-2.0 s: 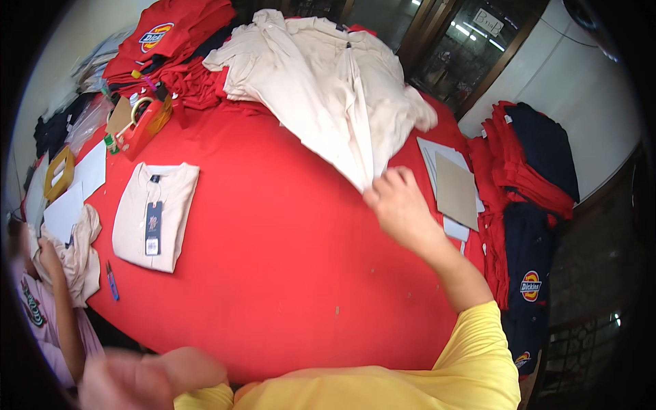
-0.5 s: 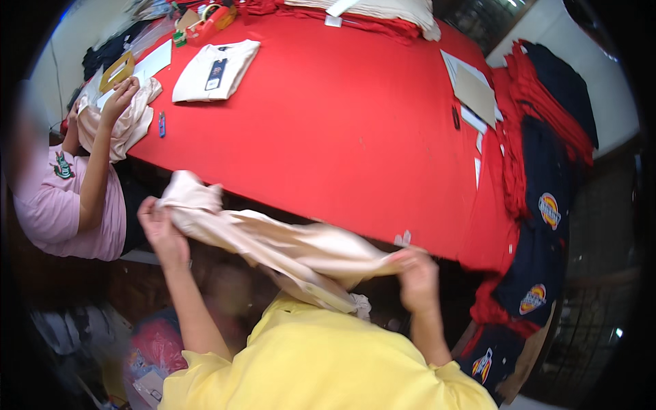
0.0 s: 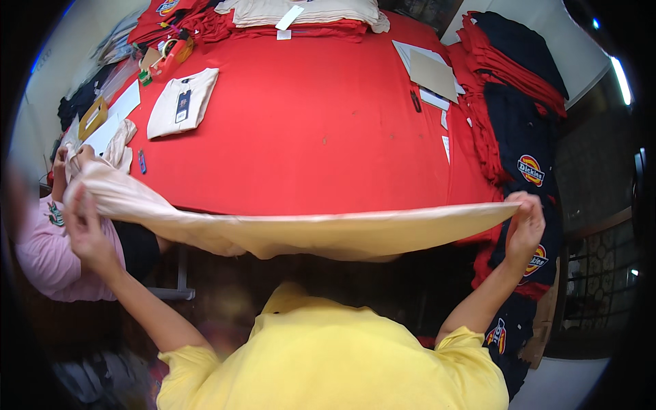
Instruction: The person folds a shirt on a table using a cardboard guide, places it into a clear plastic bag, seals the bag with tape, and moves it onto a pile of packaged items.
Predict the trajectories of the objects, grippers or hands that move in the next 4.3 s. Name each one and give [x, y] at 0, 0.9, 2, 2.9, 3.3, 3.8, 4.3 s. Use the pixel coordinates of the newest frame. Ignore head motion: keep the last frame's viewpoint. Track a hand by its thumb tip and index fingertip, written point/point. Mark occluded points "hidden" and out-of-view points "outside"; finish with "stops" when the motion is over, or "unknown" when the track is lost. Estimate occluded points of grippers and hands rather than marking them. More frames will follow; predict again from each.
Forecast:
cream shirt: [292, 232] [336, 155] [329, 158] [302, 132] [299, 139] [291, 126] [290, 137]
left hand: [90, 195]/[84, 184] [266, 89]/[259, 74] [229, 110]/[216, 112] [241, 80]/[243, 80] [225, 86]/[217, 83] [226, 138]/[227, 138] [200, 165]/[190, 173]
right hand: [528, 202]/[516, 201] [425, 135]/[430, 127] [459, 205]/[471, 197] unknown

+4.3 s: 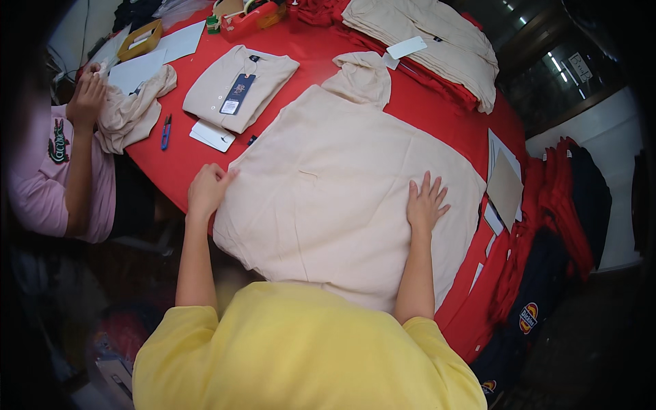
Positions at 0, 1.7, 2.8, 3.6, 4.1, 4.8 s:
cream shirt: [343, 195] [363, 203] [350, 200] [348, 197] [359, 189] [349, 198]
black thread snips: hidden hidden [482, 212] [439, 199] [319, 150] [454, 203]
left hand: [231, 170]/[216, 171] [307, 139]/[304, 138] [253, 208]/[237, 215] [302, 155]/[300, 150] [297, 146]/[294, 145] [249, 216]/[247, 213]

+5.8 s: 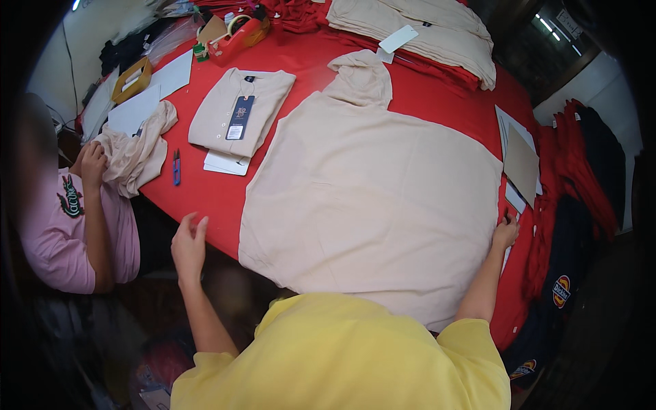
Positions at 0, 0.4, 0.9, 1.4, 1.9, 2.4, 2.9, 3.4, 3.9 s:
cream shirt: [369, 200] [379, 198] [382, 203] [375, 202] [368, 211] [390, 214] [388, 222] [382, 204] [382, 204]
black thread snips: [506, 217] [506, 220] [511, 203] stops
left hand: [202, 220]/[192, 216] [288, 120]/[286, 102] [293, 119]/[285, 109] [314, 144]/[313, 127] [248, 195]/[239, 202] [243, 240]/[226, 237] [241, 223]/[235, 212] [279, 203]/[276, 180] [276, 207]/[272, 183]
right hand: [504, 219]/[510, 216] [504, 226]/[510, 220] [507, 205]/[513, 202] [481, 228]/[487, 223] [475, 291]/[485, 294] [442, 326]/[452, 328] [458, 319]/[471, 317] [450, 286]/[468, 279] [504, 209]/[513, 208]

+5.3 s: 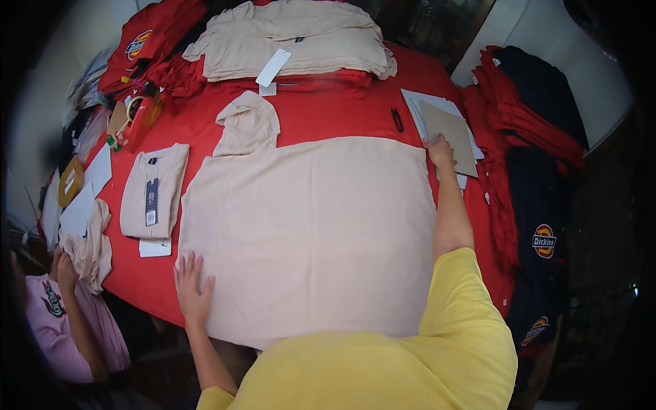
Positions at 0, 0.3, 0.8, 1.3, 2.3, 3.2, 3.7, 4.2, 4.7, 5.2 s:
cream shirt: [308, 231] [308, 231] [292, 244] [318, 233] [299, 243] [307, 225] [307, 225] [307, 225] [307, 225] [308, 217]
cardboard folding guide: [450, 137] [448, 115] [323, 145] [234, 227] [232, 230] [244, 236] stops
left hand: [210, 280]/[200, 258] [211, 275]/[200, 253] [185, 268]/[181, 260] [188, 267]/[182, 257] [181, 266]/[171, 250] unknown
right hand: [429, 143]/[440, 135] [470, 138]/[465, 124] [387, 210]/[364, 173] [269, 274]/[246, 261] [269, 280]/[248, 268] [284, 239]/[278, 215] [283, 240]/[278, 215] [290, 232]/[280, 216] [289, 235]/[280, 217] [272, 123]/[269, 116]

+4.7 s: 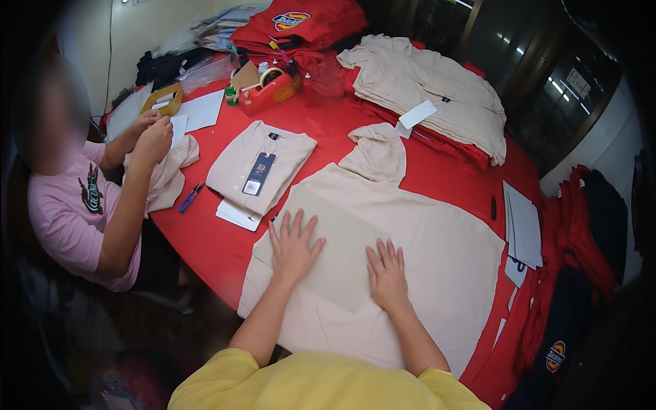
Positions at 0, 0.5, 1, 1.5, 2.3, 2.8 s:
cream shirt: [415, 261] [394, 260] [373, 271] [368, 293] [374, 284] [379, 297]
left hand: [322, 242]/[313, 217] [327, 257]/[309, 219] [320, 256]/[306, 220] [305, 244]/[315, 220] [317, 261]/[322, 253] [309, 249]/[307, 244]
right hand: [369, 268]/[369, 249] [392, 161]/[391, 154] [367, 208]/[353, 202] [337, 233]/[328, 224] [495, 285]/[502, 288] [498, 310]/[503, 309]

